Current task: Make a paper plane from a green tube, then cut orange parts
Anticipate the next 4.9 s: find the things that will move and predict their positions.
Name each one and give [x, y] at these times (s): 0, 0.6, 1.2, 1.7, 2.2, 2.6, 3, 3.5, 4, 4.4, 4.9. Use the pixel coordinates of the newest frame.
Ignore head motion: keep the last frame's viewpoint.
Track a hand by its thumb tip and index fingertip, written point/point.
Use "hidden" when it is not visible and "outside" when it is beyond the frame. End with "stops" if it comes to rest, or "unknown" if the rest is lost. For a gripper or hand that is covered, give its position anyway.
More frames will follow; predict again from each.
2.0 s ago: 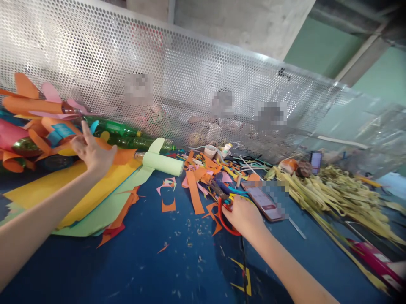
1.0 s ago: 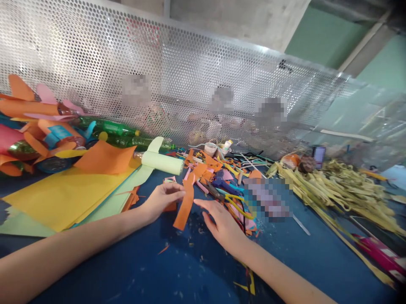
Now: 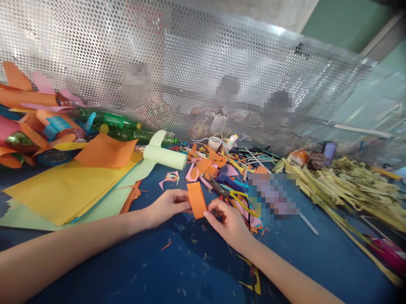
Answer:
left hand: [197, 205]/[201, 205] [198, 206]/[201, 211] [198, 202]/[201, 212] [197, 202]/[201, 211] [201, 210]/[202, 213] [200, 224]/[204, 216] [198, 220]/[206, 211] [199, 220]/[204, 217] [197, 220]/[203, 218] [199, 216]/[204, 214] [200, 227]/[201, 221]
right hand: [206, 212]/[209, 217] [207, 210]/[210, 216] [207, 212]/[211, 218] [205, 214]/[205, 214] [206, 213]/[207, 221] [204, 215]/[207, 223] [202, 218]/[204, 219] [202, 217]/[204, 219] [201, 219]/[201, 217] [203, 218]/[203, 212] [202, 214]/[207, 218]

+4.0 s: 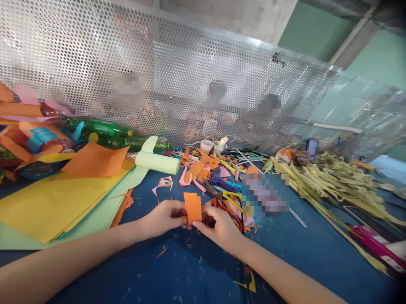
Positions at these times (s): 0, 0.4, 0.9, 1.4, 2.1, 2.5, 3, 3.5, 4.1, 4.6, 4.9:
right hand: [194, 222]/[195, 220] [196, 221]/[196, 215] [196, 218]/[201, 221] [198, 214]/[201, 218] [198, 214]/[205, 220] [198, 213]/[204, 219] [195, 219]/[198, 218] [196, 220]/[200, 226] [196, 220]/[200, 226] [196, 222]/[197, 226] [194, 225]/[197, 227]

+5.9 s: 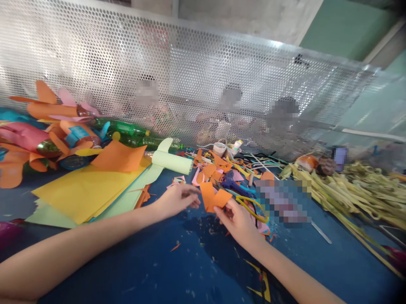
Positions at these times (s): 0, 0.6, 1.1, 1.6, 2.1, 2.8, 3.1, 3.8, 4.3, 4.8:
narrow orange paper strip: [213, 198] [235, 180] [229, 161] [224, 161] hidden hidden hidden hidden hidden hidden
square orange paper sheet: [119, 157] [106, 156] [202, 222] [207, 228] [185, 214] [191, 214] stops
left hand: [199, 195]/[202, 195] [132, 154]/[134, 157] [207, 259]/[213, 256] [213, 284]/[226, 250] [201, 243]/[199, 232] [168, 224]/[167, 225] [169, 217]/[168, 218] [173, 214]/[174, 210] [173, 213]/[174, 208] [200, 279]/[201, 234]
right hand: [216, 208]/[216, 206] [233, 181]/[231, 174] [232, 165]/[233, 160] [228, 161]/[226, 158] [204, 256]/[200, 224] [211, 228]/[214, 218] [211, 227]/[214, 224] [211, 224]/[211, 224] stops

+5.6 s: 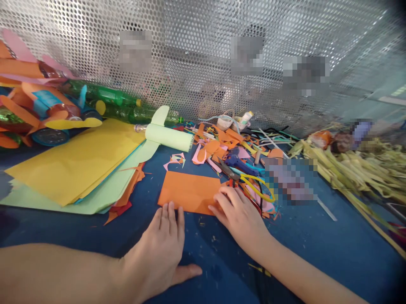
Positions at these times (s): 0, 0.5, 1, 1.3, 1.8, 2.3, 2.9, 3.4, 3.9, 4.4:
square orange paper sheet: [190, 193] [190, 192] [191, 193] [191, 193] [191, 193] [191, 193] [191, 194] [193, 197] [207, 183] [201, 189]
left hand: [199, 265]/[183, 212] [199, 269]/[188, 211] [198, 267]/[179, 212] [194, 252]/[171, 210] [189, 262]/[183, 206] [188, 265]/[180, 207] [192, 257]/[162, 210] [205, 266]/[209, 244] [197, 188]/[195, 172] [188, 178]/[191, 179]
right hand: [213, 205]/[215, 202] [203, 226]/[191, 210] [207, 222]/[200, 215] [214, 222]/[214, 229] [221, 221]/[222, 227] [206, 225]/[198, 215] [220, 219]/[226, 229] [210, 216]/[203, 200] [239, 185]/[235, 185] [229, 188]/[237, 198]

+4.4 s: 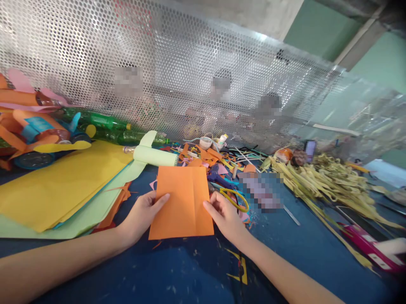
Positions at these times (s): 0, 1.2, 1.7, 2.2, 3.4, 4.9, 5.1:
red and yellow handled scissors: hidden [234, 192] [232, 192] hidden [209, 210] [208, 205] [209, 205]
square orange paper sheet: [182, 203] [184, 210] [189, 206] [179, 180] [176, 159] stops
left hand: [171, 193]/[174, 195] [175, 198]/[184, 197] [175, 197]/[181, 202] [164, 179]/[170, 177] [159, 162]/[165, 158] stops
right hand: [206, 200]/[213, 209] [213, 196]/[218, 195] [211, 194]/[221, 194] unknown

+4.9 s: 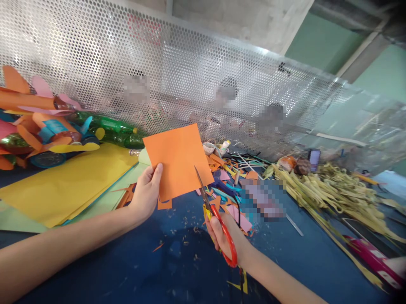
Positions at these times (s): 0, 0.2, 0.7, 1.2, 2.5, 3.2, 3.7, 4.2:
red and yellow handled scissors: [210, 209] [210, 209] [212, 211] [216, 211] [216, 211] [221, 209] stops
square orange paper sheet: [178, 162] [179, 162] [183, 167] [188, 173] [189, 176] [194, 183] [196, 190] [197, 190]
left hand: [164, 166]/[170, 161] [164, 166]/[170, 162] [165, 170]/[171, 166] [171, 175]/[177, 171] [172, 177]/[177, 172] [179, 179]/[185, 180] [184, 184]/[191, 186] [183, 185]/[190, 185]
right hand: [207, 215]/[212, 234] [207, 216]/[214, 236] [211, 218]/[207, 238] [215, 220]/[205, 231] [209, 215]/[212, 231] [216, 213]/[207, 229] [216, 216]/[206, 221] [218, 212]/[211, 229]

